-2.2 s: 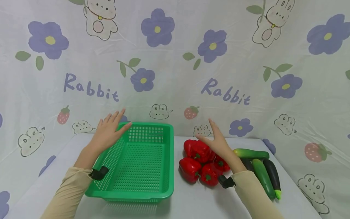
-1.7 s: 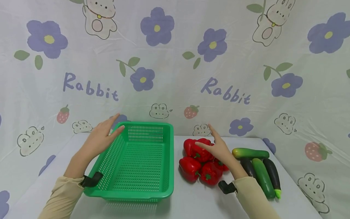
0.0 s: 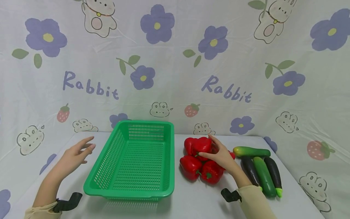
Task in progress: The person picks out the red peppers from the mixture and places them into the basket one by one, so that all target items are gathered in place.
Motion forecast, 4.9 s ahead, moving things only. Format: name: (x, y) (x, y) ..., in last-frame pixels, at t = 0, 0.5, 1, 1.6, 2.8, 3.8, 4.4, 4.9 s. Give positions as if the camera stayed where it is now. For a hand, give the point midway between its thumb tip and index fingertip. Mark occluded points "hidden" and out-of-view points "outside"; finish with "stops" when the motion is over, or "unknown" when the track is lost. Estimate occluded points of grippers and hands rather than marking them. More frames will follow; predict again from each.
red bell pepper: (202, 148) (203, 147) (204, 147) (205, 146) (203, 142) (196, 138) (188, 136) (181, 135)
left hand: (106, 139) (104, 143) (105, 147) (106, 150) (108, 155) stops

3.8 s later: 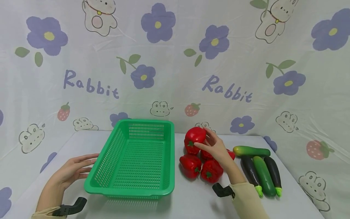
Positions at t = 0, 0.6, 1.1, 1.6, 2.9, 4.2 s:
red bell pepper: (196, 137) (188, 135) (181, 135) (172, 134) (155, 134) (137, 142)
right hand: (201, 133) (193, 130) (188, 130) (179, 128) (164, 128) (147, 134)

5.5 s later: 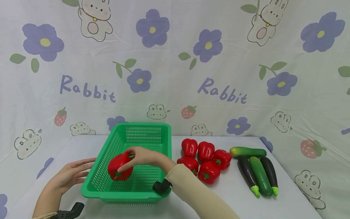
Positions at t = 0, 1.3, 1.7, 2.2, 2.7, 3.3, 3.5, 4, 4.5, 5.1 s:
red bell pepper: (120, 167) (118, 180) stops
right hand: (130, 157) (128, 168) (127, 169) (128, 169) (128, 170) (128, 171) (128, 171) (127, 170) (128, 171) (125, 168)

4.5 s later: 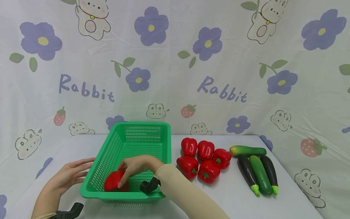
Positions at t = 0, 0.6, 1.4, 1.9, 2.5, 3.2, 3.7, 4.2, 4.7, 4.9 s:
right hand: (127, 170) (124, 167) (127, 162) (132, 157) (140, 153) (151, 150) (161, 147) (172, 144) (184, 142) (188, 141)

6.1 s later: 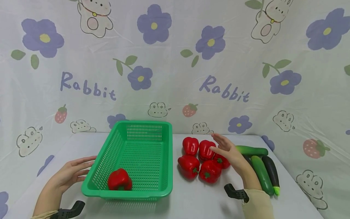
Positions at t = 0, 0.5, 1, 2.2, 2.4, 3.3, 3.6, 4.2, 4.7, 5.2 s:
red bell pepper: (222, 159) (222, 159) (222, 159) (223, 158) (223, 158) (226, 152) (226, 148) (221, 143) (212, 137) (203, 135)
right hand: (212, 138) (220, 139) unknown

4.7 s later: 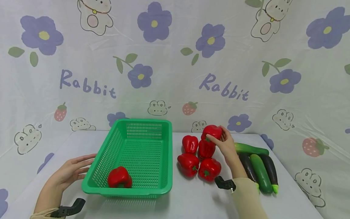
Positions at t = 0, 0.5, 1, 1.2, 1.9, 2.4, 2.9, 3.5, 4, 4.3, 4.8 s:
red bell pepper: (212, 135) (203, 133) (194, 129) (191, 129) (178, 130) (169, 131) (160, 133) (153, 136) (148, 141) (145, 146) (144, 156)
right hand: (215, 128) (207, 126) (198, 123) (195, 123) (182, 124) (174, 124) (166, 125) (159, 128) (153, 133) (150, 136) (148, 147)

